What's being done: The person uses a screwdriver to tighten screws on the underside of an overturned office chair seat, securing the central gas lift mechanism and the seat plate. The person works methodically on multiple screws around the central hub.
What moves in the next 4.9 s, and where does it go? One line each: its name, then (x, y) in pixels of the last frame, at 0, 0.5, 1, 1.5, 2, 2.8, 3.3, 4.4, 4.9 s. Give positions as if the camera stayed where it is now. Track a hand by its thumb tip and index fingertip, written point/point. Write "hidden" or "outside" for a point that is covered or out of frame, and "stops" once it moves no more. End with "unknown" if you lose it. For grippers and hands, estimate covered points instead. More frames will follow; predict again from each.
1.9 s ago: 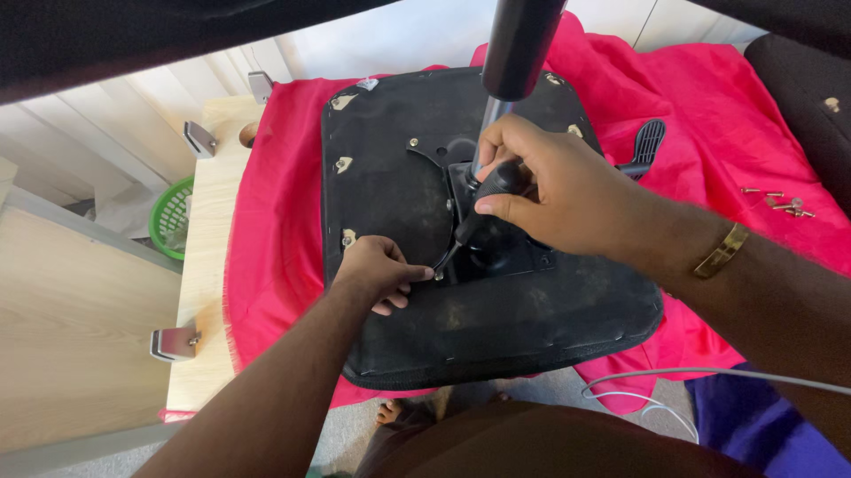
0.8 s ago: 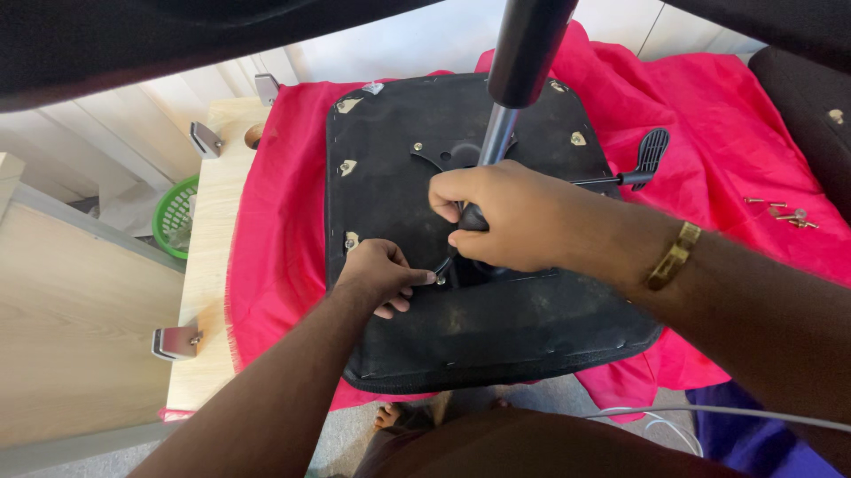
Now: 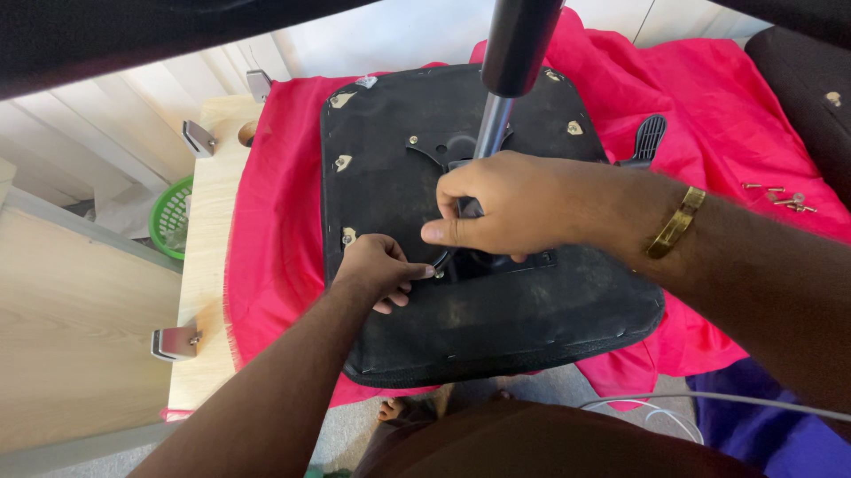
black-handled screwdriver: (465, 215) (476, 235) (479, 231) (469, 252) (483, 230) (466, 217) (454, 238) (453, 225) (469, 220)
right hand: (447, 238)/(482, 233) (486, 252)/(478, 226) (476, 248)/(484, 226) (459, 239)/(503, 232) (487, 175)/(508, 167) (455, 228)/(453, 177) (457, 206)/(450, 169) (440, 198)/(456, 146) (461, 183)/(479, 154)

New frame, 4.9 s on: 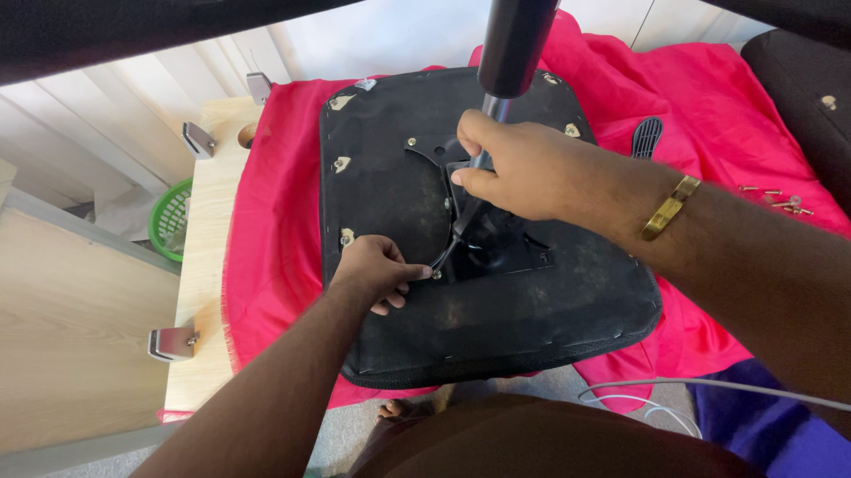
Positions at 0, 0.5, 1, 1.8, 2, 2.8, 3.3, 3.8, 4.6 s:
black-handled screwdriver: (467, 216) (465, 222) (463, 220) (473, 232) (474, 233) (457, 220) (446, 254) (452, 214) (471, 201)
right hand: (458, 180)/(476, 151) (463, 202)/(466, 159) (465, 236)/(457, 203) (468, 204)/(495, 196) (474, 206)/(498, 200) (448, 233)/(452, 203) (434, 221)/(436, 188) (441, 233)/(449, 198) (455, 210)/(454, 177)

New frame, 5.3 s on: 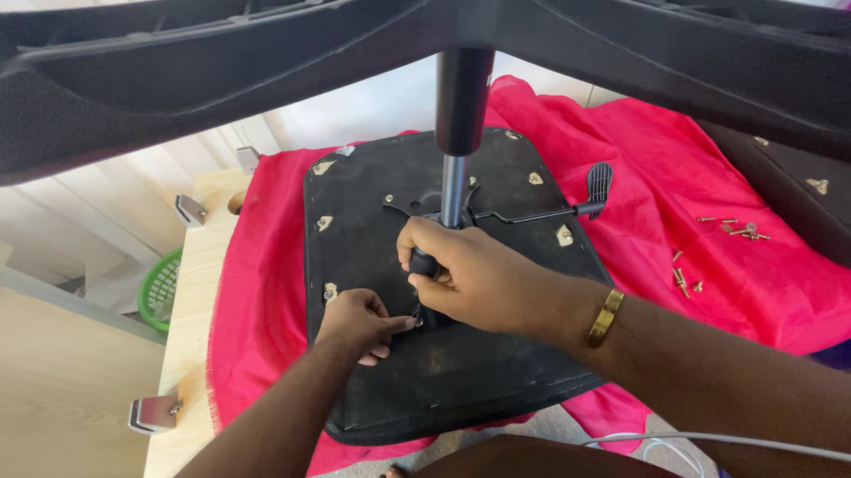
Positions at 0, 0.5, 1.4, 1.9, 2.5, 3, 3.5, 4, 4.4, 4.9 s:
black-handled screwdriver: (422, 270) (415, 279) (438, 272) (434, 272) (430, 273) (428, 268) (431, 265) (438, 258) (440, 255) (432, 256)
right hand: (414, 285)/(412, 265) (395, 292)/(388, 277) (413, 277)/(421, 267) (416, 288)/(405, 266) (414, 296)/(422, 253) (412, 284)/(418, 242) (419, 283)/(422, 239) (436, 269)/(431, 228) (441, 264)/(447, 229) (416, 262)/(434, 234)

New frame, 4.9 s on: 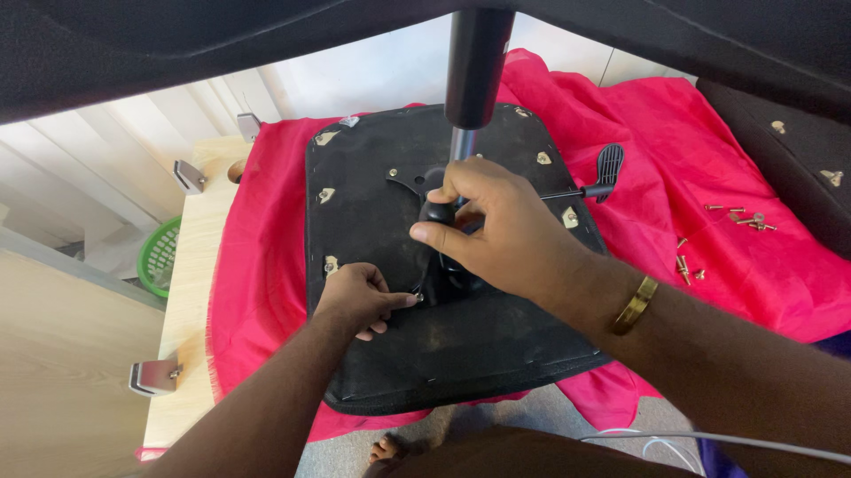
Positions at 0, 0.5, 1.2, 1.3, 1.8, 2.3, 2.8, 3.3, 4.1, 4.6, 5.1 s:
right hand: (419, 232)/(439, 203) (434, 222)/(447, 201) (437, 221)/(443, 202) (439, 223)/(446, 202) (442, 229)/(437, 199) (437, 221)/(431, 194) (443, 225)/(437, 196) (442, 228)/(437, 198) (418, 238)/(422, 217) (420, 237)/(426, 212) (423, 239)/(430, 220)

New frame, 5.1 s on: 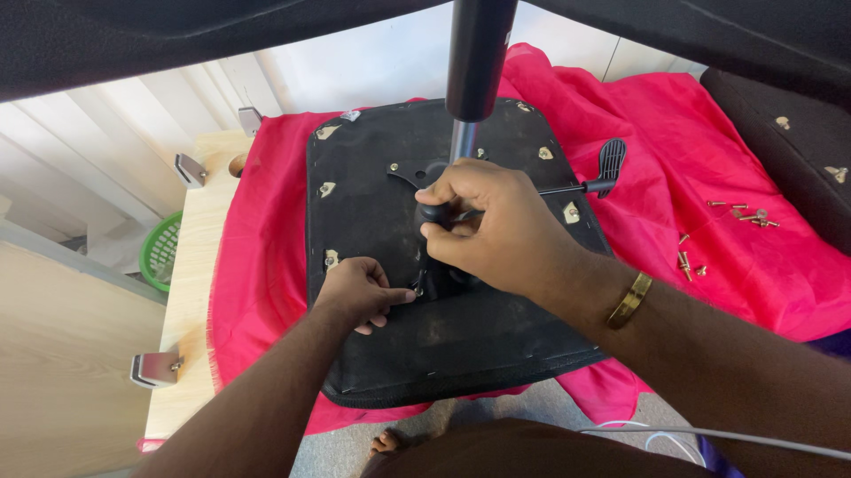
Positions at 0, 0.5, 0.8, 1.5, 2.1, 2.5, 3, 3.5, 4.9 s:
right hand: (425, 231)/(431, 213) (429, 219)/(443, 204) (433, 216)/(439, 198) (414, 247)/(421, 224) (425, 236)/(422, 210) (424, 239)/(428, 212) (426, 232)/(432, 207) (438, 223)/(440, 204) (455, 223)/(458, 195)

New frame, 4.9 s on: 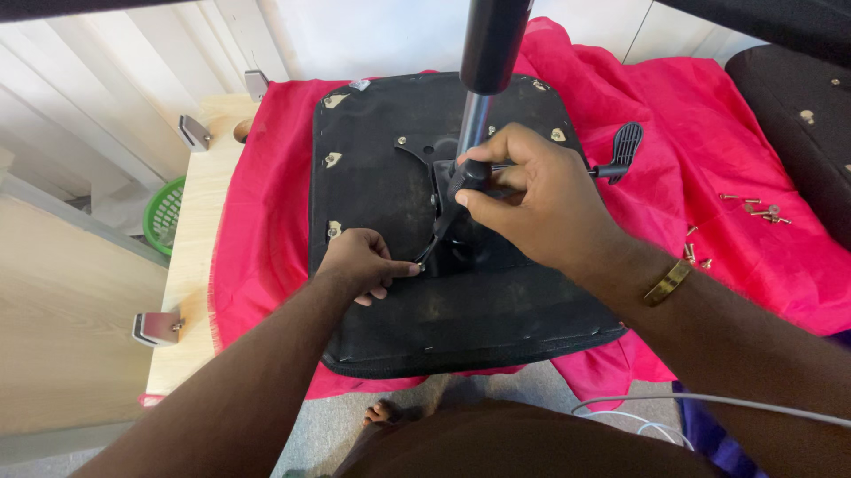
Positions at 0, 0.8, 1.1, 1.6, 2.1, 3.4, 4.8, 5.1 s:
right hand: (466, 197)/(472, 168) (452, 205)/(450, 179) (457, 196)/(462, 174) (461, 194)/(459, 170) (457, 197)/(458, 176) (454, 197)/(451, 158) (448, 195)/(449, 167) (439, 192)/(452, 167)

